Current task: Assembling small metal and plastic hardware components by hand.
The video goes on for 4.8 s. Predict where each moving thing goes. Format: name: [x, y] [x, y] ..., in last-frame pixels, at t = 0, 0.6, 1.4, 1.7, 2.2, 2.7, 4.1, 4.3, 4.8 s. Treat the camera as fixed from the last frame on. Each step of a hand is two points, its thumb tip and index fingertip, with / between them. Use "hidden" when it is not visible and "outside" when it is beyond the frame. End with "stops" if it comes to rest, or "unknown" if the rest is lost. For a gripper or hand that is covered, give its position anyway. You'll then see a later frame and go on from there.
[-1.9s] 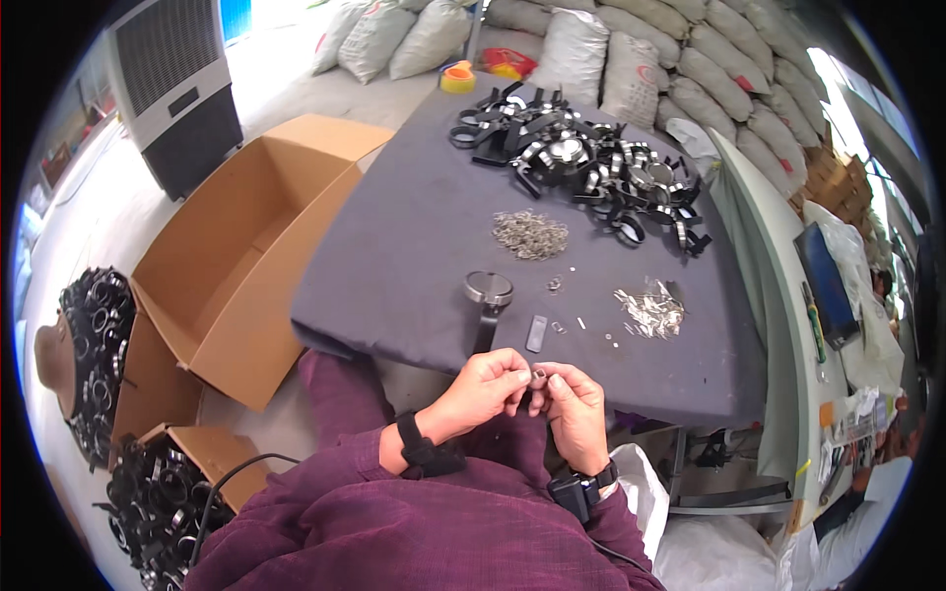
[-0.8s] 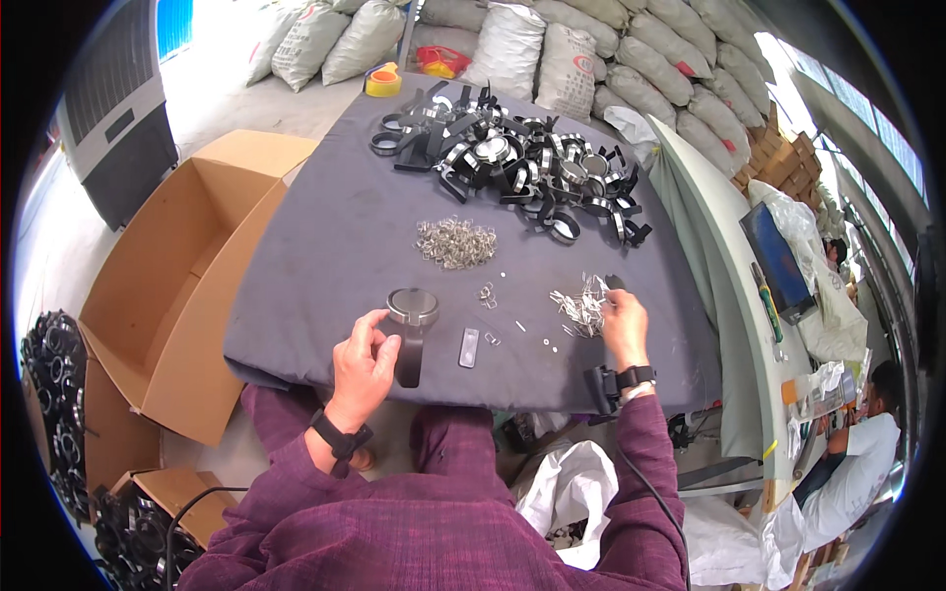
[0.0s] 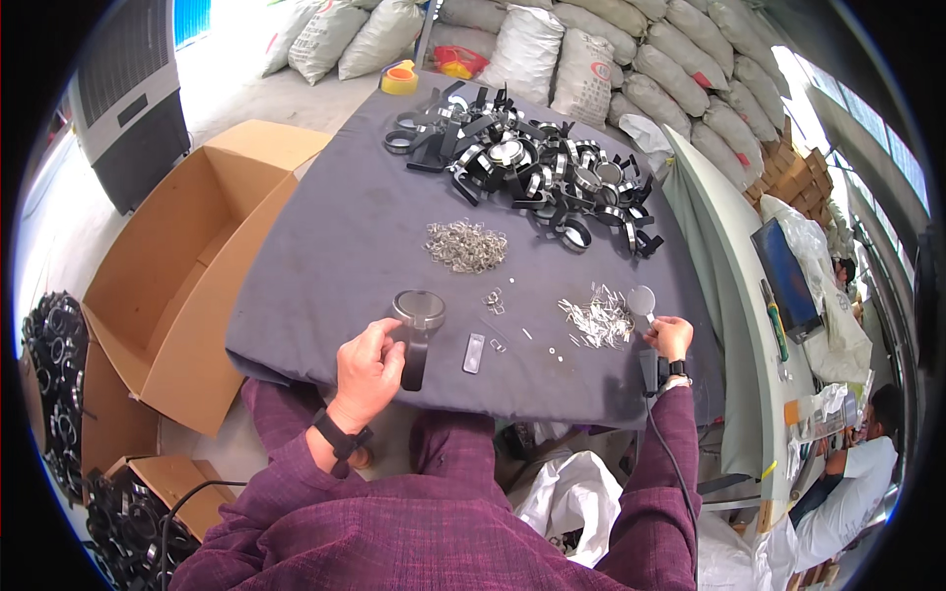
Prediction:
round steel lid with tab: [640, 301] [613, 304] hidden hidden [641, 319] stops
tan rubber band: hidden hidden hidden hidden [645, 319] [647, 330] [486, 382] [478, 386] [584, 385]
left hand: [399, 348]/[397, 327] [400, 348]/[399, 327] [398, 348]/[398, 326] [398, 347]/[399, 325] [397, 344]/[399, 323] [399, 346]/[400, 323] [471, 397]/[485, 404] [464, 390]/[476, 397] [478, 404]/[470, 407]
right hand: [655, 320]/[654, 318] [625, 312]/[610, 290] [637, 313]/[623, 297] [626, 327]/[627, 317] [645, 299]/[644, 306] [655, 316]/[653, 323] [513, 358]/[508, 366] [504, 371]/[499, 380] [474, 412]/[480, 412]

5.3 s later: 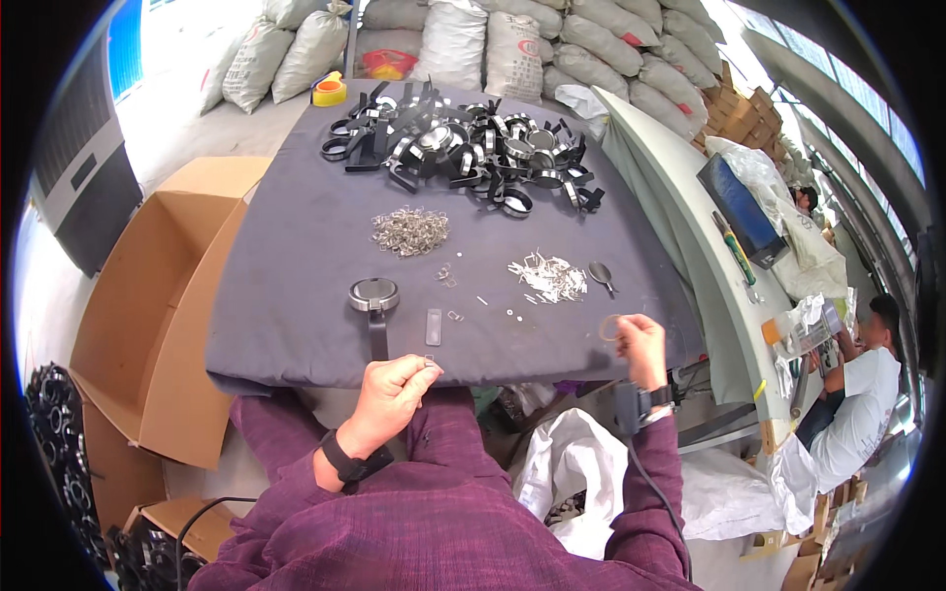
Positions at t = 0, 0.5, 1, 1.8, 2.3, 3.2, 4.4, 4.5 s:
round steel lid with tab: [599, 273] [599, 273] [599, 273] [599, 273] [599, 273] [604, 275] [407, 280] [418, 280]
tan rubber band: [610, 328] [638, 325] [661, 322] stops
left hand: [432, 370]/[437, 376] [434, 368]/[445, 372] [409, 364]/[411, 367] [391, 330]/[372, 290] [388, 330]/[375, 292] [382, 333]/[370, 294] [391, 333]/[375, 290] [390, 333]/[377, 292]
right hand: [619, 320]/[617, 322] [557, 323]/[549, 319] [438, 348]/[439, 350] [502, 304]/[502, 298] [465, 318]/[467, 311] [622, 289]/[621, 291] [438, 289]/[437, 286] [450, 289]/[448, 286]

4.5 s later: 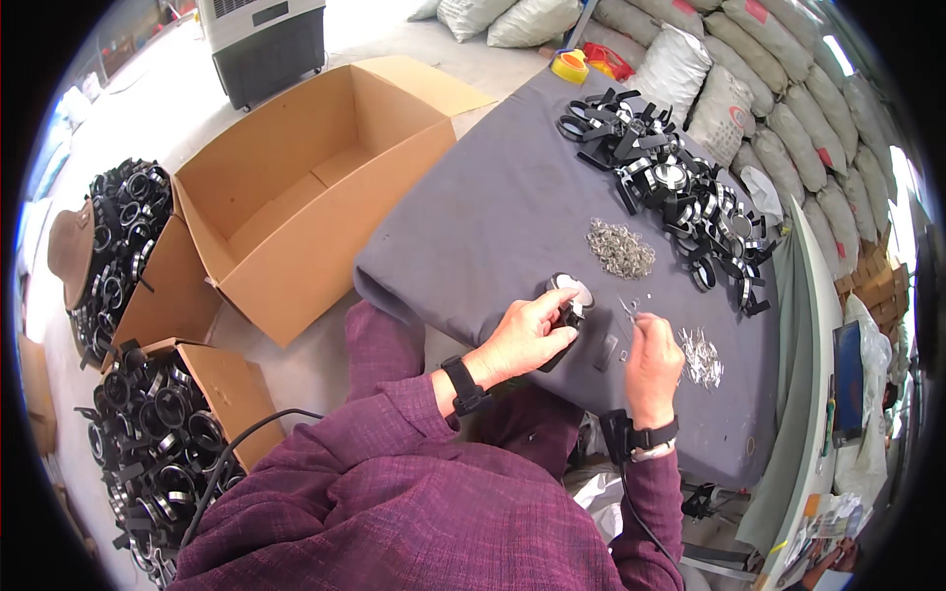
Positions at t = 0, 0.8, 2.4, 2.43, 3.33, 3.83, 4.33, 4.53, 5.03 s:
round steel lid with tab: [627, 306] [713, 388] [713, 398] stops
small steel pin: [652, 349] [652, 349] [652, 349] [652, 349] hidden hidden [577, 316] [573, 315] hidden
left hand: [567, 334]/[574, 290] [563, 312]/[572, 298] [565, 312]/[574, 298] [565, 312]/[574, 298] [565, 313]/[570, 302] [566, 311]/[571, 301] [559, 313]/[564, 302] stops
right hand: [641, 327]/[643, 324] [708, 400]/[712, 403] [583, 319]/[591, 318] [583, 319]/[590, 317] [653, 345]/[654, 345] [654, 339]/[656, 335] [588, 315]/[587, 316] [582, 314]/[579, 317] [581, 310]/[579, 320]

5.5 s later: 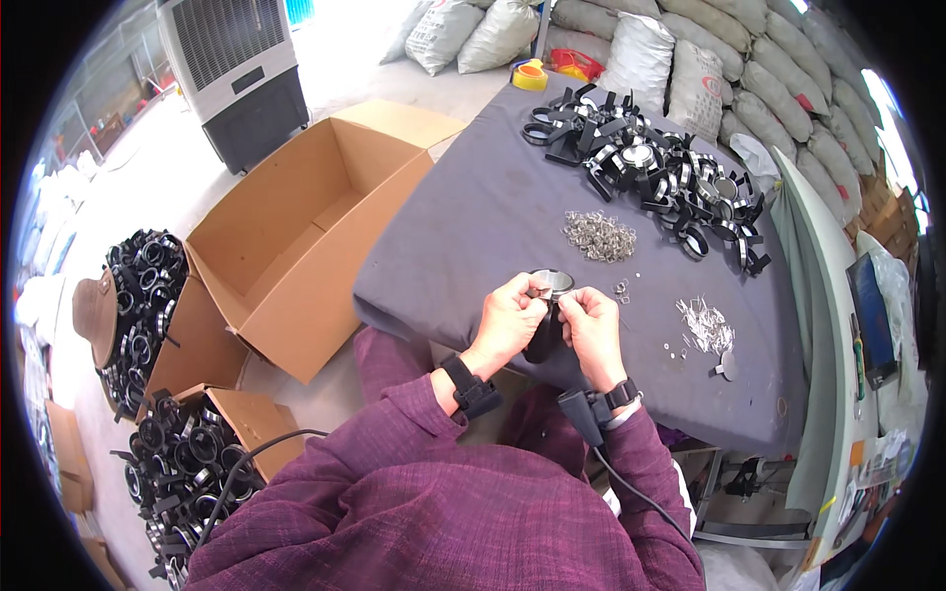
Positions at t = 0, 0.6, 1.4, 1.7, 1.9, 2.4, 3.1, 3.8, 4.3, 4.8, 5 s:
black ring handle with steel lid: [550, 293] [539, 303] [542, 302] [550, 316] [544, 313] [540, 309] [543, 309] hidden hidden hidden hidden
flat gray rectangular tool: hidden hidden [603, 339] [579, 333] [553, 330] [550, 312] [595, 323] [606, 339] hidden hidden hidden
left hand: [540, 300]/[545, 291] [535, 306]/[542, 299] [527, 308]/[522, 301] [531, 312]/[530, 308] [532, 312]/[530, 309] [533, 325]/[529, 310] [526, 301]/[520, 301] [514, 220]/[512, 213] [165, 375]/[165, 373] [186, 409]/[183, 411] [169, 412]/[171, 415]
right hand: [562, 297]/[561, 307] [538, 317]/[566, 314] [601, 334]/[617, 323] [578, 339]/[582, 328] [555, 337]/[560, 323] [551, 318]/[556, 302] [601, 324]/[609, 324] [615, 345]/[623, 344] [620, 333]/[625, 330] [627, 337]/[633, 332] [625, 337]/[633, 328]

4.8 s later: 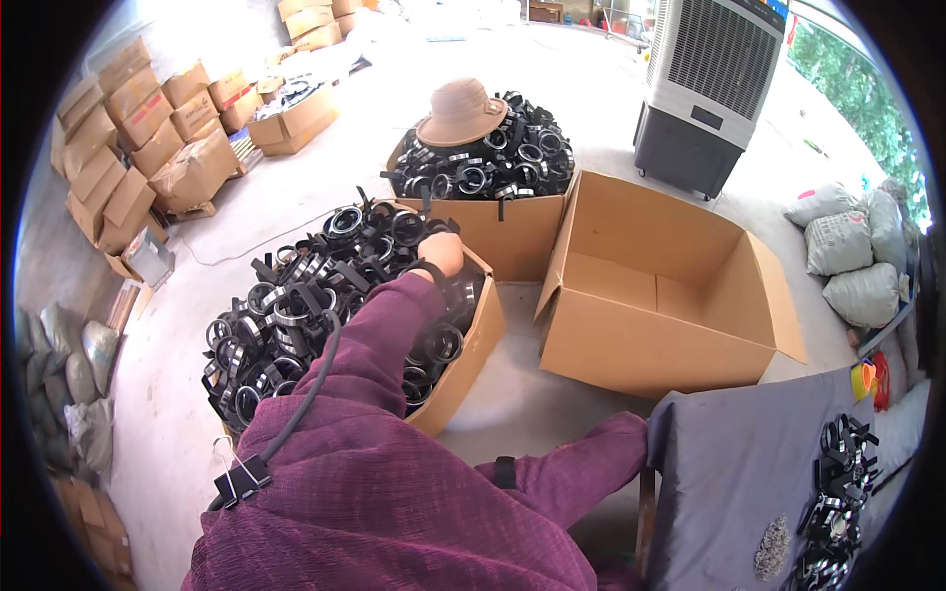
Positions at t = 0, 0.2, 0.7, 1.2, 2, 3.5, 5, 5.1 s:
black ring handle with steel band: [440, 229] [443, 235] [608, 243] [734, 587] [725, 566] [729, 563] [722, 557] [723, 557]
round steel lid with tab: outside outside outside outside outside [738, 560] stops
left hand: [453, 254]/[448, 250] [443, 238]/[440, 241] [553, 233]/[557, 240] outside [708, 574]/[735, 557] [703, 584]/[731, 570] [719, 549]/[728, 551] [720, 550]/[730, 553]
right hand: outside outside outside outside outside [721, 585]/[725, 583] outside outside

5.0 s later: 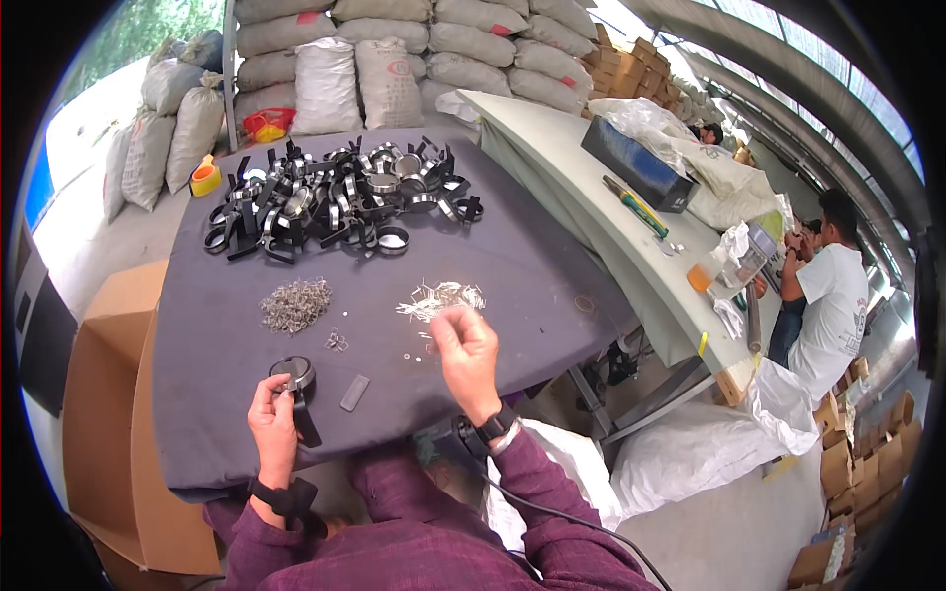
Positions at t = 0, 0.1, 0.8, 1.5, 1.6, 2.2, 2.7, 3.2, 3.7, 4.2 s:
round steel lid with tab: [291, 372] [293, 371] [295, 368] [292, 366] [293, 367] [291, 369] [292, 369] [285, 370] [264, 382] [254, 387]
right hand: [435, 319]/[434, 327] [423, 347]/[425, 352] [401, 365]/[406, 364] [404, 368]/[409, 366] [403, 368]/[409, 366] [403, 369]/[407, 368] [403, 368]/[409, 367] [420, 367]/[423, 368] [357, 322]/[359, 321] [362, 316]/[364, 315]

